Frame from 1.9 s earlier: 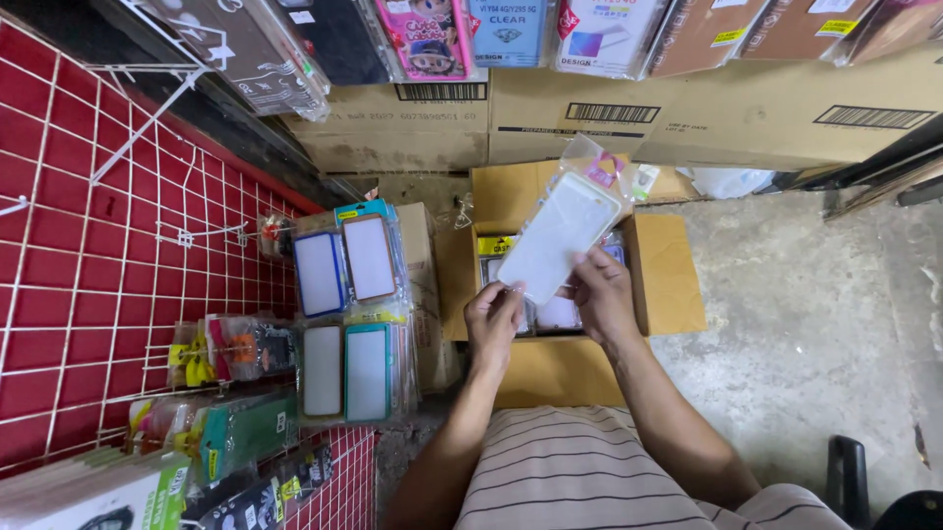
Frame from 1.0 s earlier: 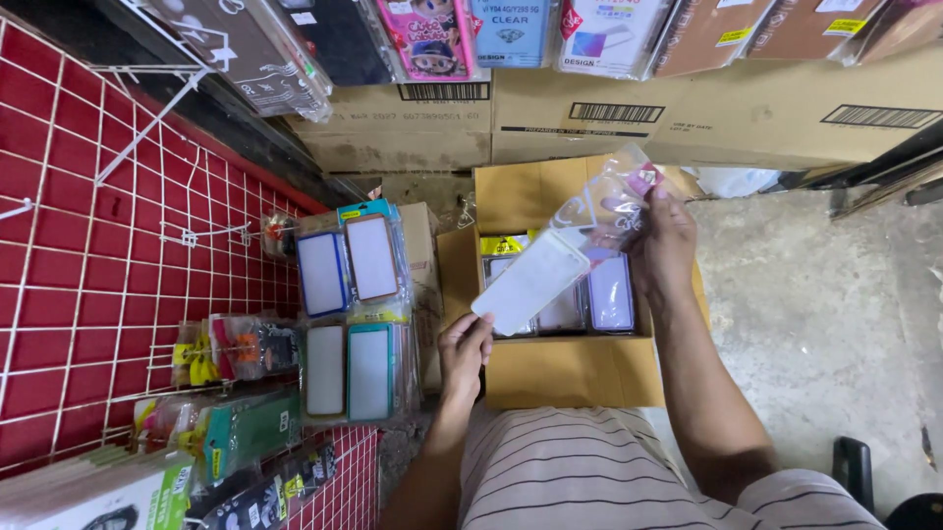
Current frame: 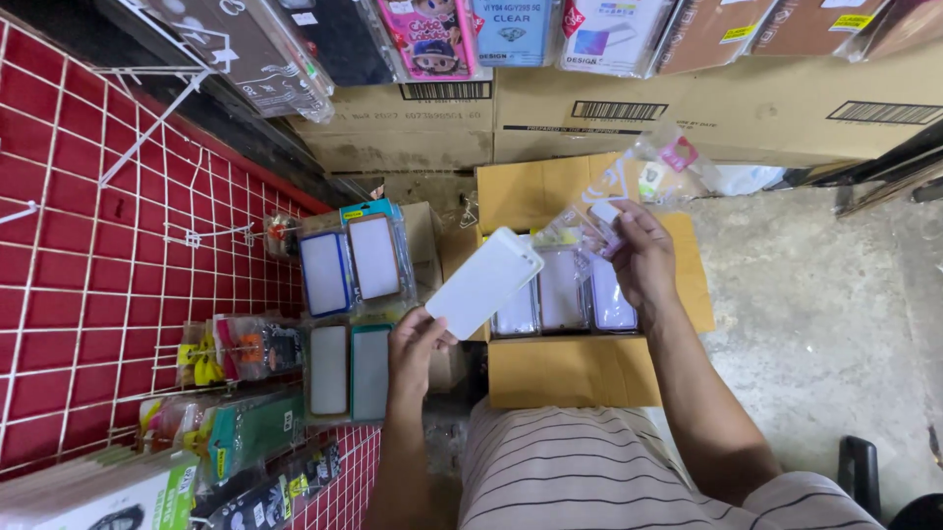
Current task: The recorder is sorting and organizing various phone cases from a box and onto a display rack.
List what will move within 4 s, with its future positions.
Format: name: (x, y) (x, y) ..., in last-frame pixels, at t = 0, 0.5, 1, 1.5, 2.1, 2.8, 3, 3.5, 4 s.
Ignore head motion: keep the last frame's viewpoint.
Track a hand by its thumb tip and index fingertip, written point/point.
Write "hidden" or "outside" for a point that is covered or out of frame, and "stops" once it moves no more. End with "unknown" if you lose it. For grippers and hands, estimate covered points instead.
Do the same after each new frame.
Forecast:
white phone case: (483, 283) (553, 238) (564, 242) (577, 235) (548, 253) (407, 351) (390, 376) (383, 386) (378, 368)
clear sleeve with pink label: (626, 191) (608, 171) (609, 169) (620, 165) (579, 178) (420, 293) (390, 318) (383, 330) (371, 323)
left hand: (440, 319)/(442, 316) (512, 286)/(513, 279) (538, 300)/(502, 263) (507, 295)/(504, 285) (515, 303)/(509, 292) (387, 410)/(386, 398) (373, 433)/(372, 426) (382, 436)/(370, 436) (347, 418)/(331, 420)
right hand: (627, 215)/(611, 202) (591, 250)/(572, 220) (593, 247)/(582, 235) (606, 241)/(592, 225) (590, 227)/(578, 218) (429, 304)/(424, 299) (405, 327)/(400, 322) (388, 341)/(387, 329) (432, 315)/(432, 299)

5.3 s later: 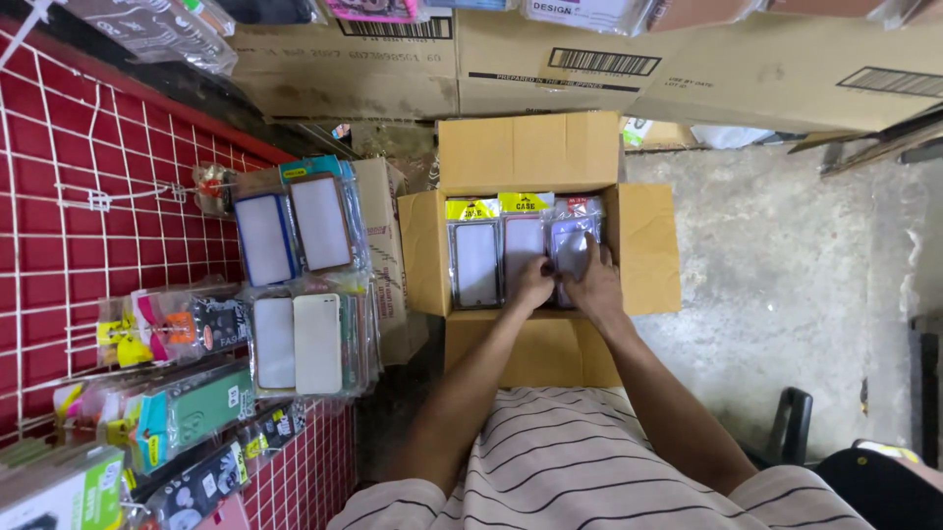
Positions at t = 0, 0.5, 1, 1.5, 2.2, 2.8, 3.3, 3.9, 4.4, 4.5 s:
purple phone case: (573, 253) (544, 235) (527, 209) (518, 193) (508, 201) (487, 236) (488, 243) (449, 248) (506, 207) (510, 206)
plain clear plastic sleeve: (573, 224) (539, 177) (526, 141) (529, 120) (528, 129) (543, 138) (546, 139) (546, 161) (547, 133) (549, 128)
left hand: (561, 274)/(555, 262) (525, 239)/(522, 238) (523, 282)/(509, 258) (492, 276)/(481, 264) (474, 261)/(473, 250) (455, 287)/(458, 280) (459, 282)/(458, 270) (408, 289)/(413, 272) (471, 250)/(466, 236) (470, 246)/(459, 229)
right hand: (562, 274)/(593, 230) (553, 251)/(544, 236) (539, 224)/(528, 207) (527, 212)/(516, 202) (508, 226)/(502, 213) (534, 195)/(521, 181) (538, 195)/(524, 189) (546, 195)/(530, 176) (542, 227)/(525, 194) (542, 216)/(525, 201)

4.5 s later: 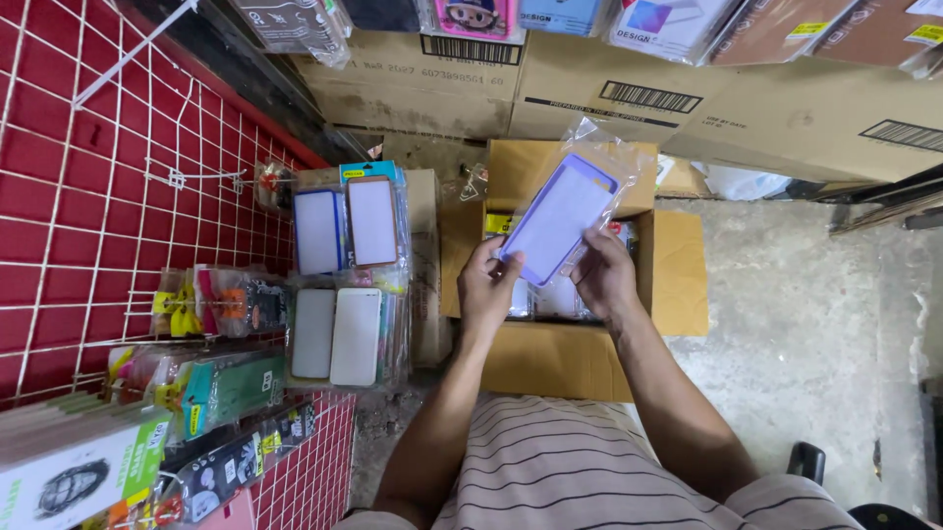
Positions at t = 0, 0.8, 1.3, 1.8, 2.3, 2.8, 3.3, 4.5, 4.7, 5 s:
purple phone case: (558, 219) (497, 250) (389, 314) (328, 360) (320, 363) (315, 336) stops
plain clear plastic sleeve: (603, 150) (525, 182) (390, 250) (320, 306) (308, 309) hidden hidden hidden hidden hidden
pink-edged phone case: (556, 300) (556, 300) (556, 300) (556, 300) (556, 300) (556, 300) (556, 300) (568, 274) (575, 263) (585, 233)
clear sleeve with yellow CASE header: hidden hidden (564, 223) (564, 223) (564, 223) (564, 223) (564, 223) (567, 219) (580, 199) (594, 161)
left hand: (519, 253)/(507, 238) (463, 289)/(451, 279) (362, 364)/(355, 356) (324, 412)/(325, 414) (323, 410)/(316, 415) (358, 341)/(349, 335) (539, 264)/(531, 252) (557, 273)/(551, 262) (561, 264)/(558, 248) (576, 284)/(574, 255)
right hand: (589, 231)/(573, 216) (536, 222)/(529, 201) (418, 265)/(408, 258) (339, 311)/(334, 306) (326, 322)/(312, 291) (419, 286)/(414, 259) (579, 272)/(595, 247) (582, 278)/(578, 271) (590, 270)/(581, 264) (597, 243)/(588, 231)

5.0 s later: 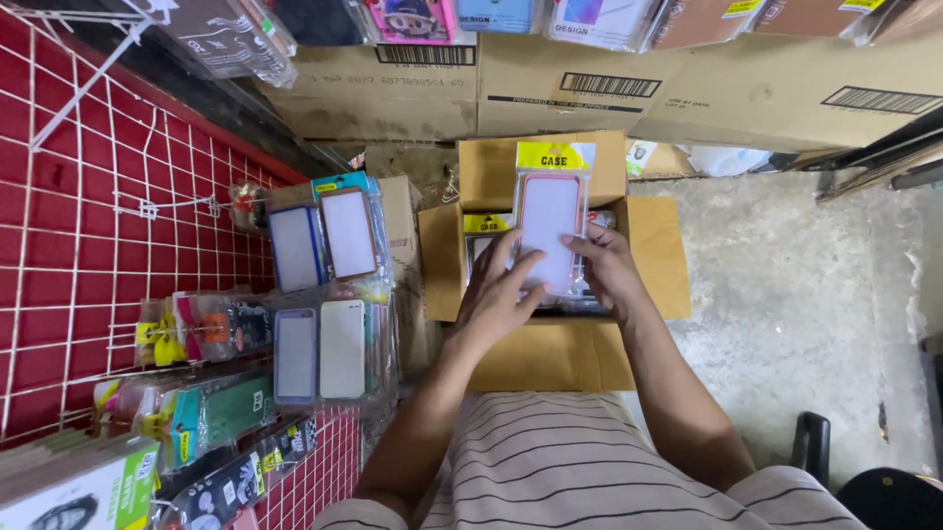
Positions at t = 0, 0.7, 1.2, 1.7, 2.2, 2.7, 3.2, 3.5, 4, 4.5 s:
pink-edged phone case: (548, 233) (545, 209) (539, 214) (543, 216) (518, 250) (509, 251) (473, 286) (478, 257) (539, 211) (533, 212)
clear sleeve with yellow CASE header: (554, 158) (569, 134) (580, 139) (594, 147) (575, 171) (583, 161) (599, 179) (582, 182) (600, 133) (572, 135)
left hand: (545, 285)/(540, 256) (524, 307)/(523, 290) (495, 275)/(498, 263) (499, 270)/(501, 259) (481, 297)/(484, 294) (473, 293)/(470, 284) (427, 318)/(425, 307) (431, 295)/(428, 282) (493, 255)/(490, 247) (485, 259)/(458, 235)
right hand: (566, 240)/(557, 229) (567, 223)/(558, 209) (550, 236)/(544, 219) (557, 238)/(551, 224) (578, 216)/(565, 208) (566, 210)/(553, 200) (602, 197)/(591, 183) (580, 218)/(564, 193) (567, 229)/(558, 210) (548, 231)/(537, 215)

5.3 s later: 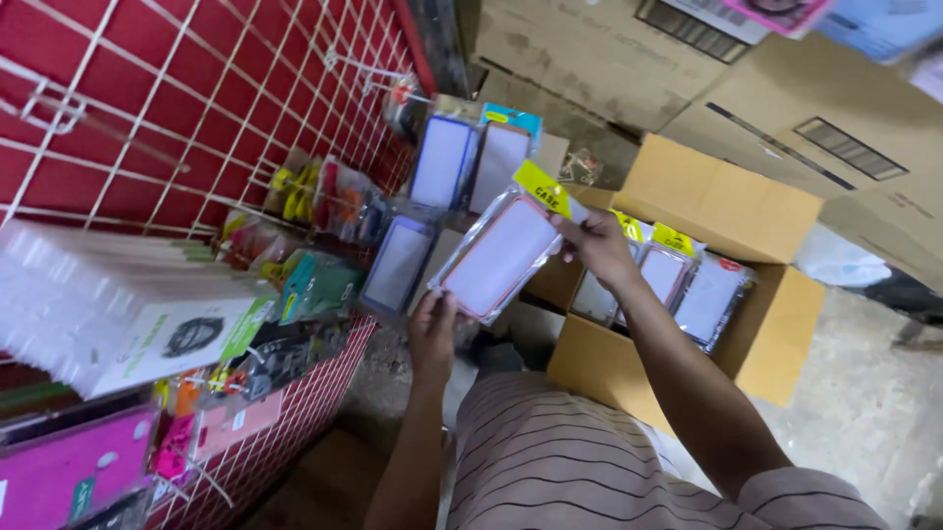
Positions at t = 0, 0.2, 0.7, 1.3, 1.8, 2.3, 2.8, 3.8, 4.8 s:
pink-edged phone case: (498, 256) (453, 269) (399, 277) (413, 251) stops
clear sleeve with yellow CASE header: (541, 191) (482, 204) (413, 219) (432, 196) stops
black-edged phone case: (709, 300) (709, 300) (709, 300) (709, 300) (709, 300) (709, 295) (709, 291) (786, 239) (690, 257)
clear sleeve with red label: (726, 266) (726, 266) (726, 266) (726, 266) (726, 266) (724, 264) (728, 250) (849, 210) (820, 237)
left hand: (453, 297)/(458, 295) (412, 314)/(420, 314) (374, 324)/(370, 322) (401, 308)/(396, 308) (627, 255)/(623, 239) (684, 300)/(678, 287) (684, 290)/(679, 283) (691, 270)/(689, 260) (620, 268)/(618, 261)
right hand: (556, 220)/(551, 229) (495, 230)/(494, 229) (434, 237)/(436, 232) (494, 245)/(490, 211) (690, 287)/(710, 269) (701, 312)/(738, 298) (725, 315)/(756, 296) (779, 269)/(786, 252) (883, 256)/(857, 236)

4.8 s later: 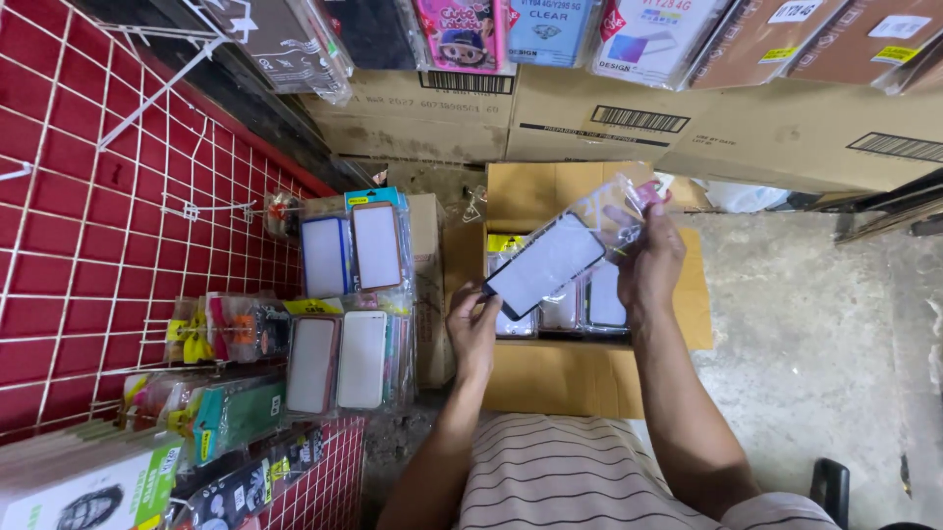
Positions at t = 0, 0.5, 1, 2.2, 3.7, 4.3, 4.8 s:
black-edged phone case: (545, 265) (545, 276) (535, 303) (573, 253) (372, 368) (368, 364) (360, 358)
clear sleeve with red label: (616, 209) (586, 217) (584, 219) (615, 199) (377, 311) (381, 308) hidden
left hand: (498, 300)/(493, 293) (500, 300)/(503, 301) (488, 323)/(488, 317) (527, 283)/(506, 254) (361, 415)/(349, 413) (367, 407)/(348, 406) (405, 329)/(396, 316)
right hand: (658, 207)/(636, 199) (609, 227)/(595, 223) (593, 225)/(575, 215) (605, 249)/(588, 230) (400, 322)/(391, 309) (398, 320)/(391, 289) (481, 301)/(483, 274)

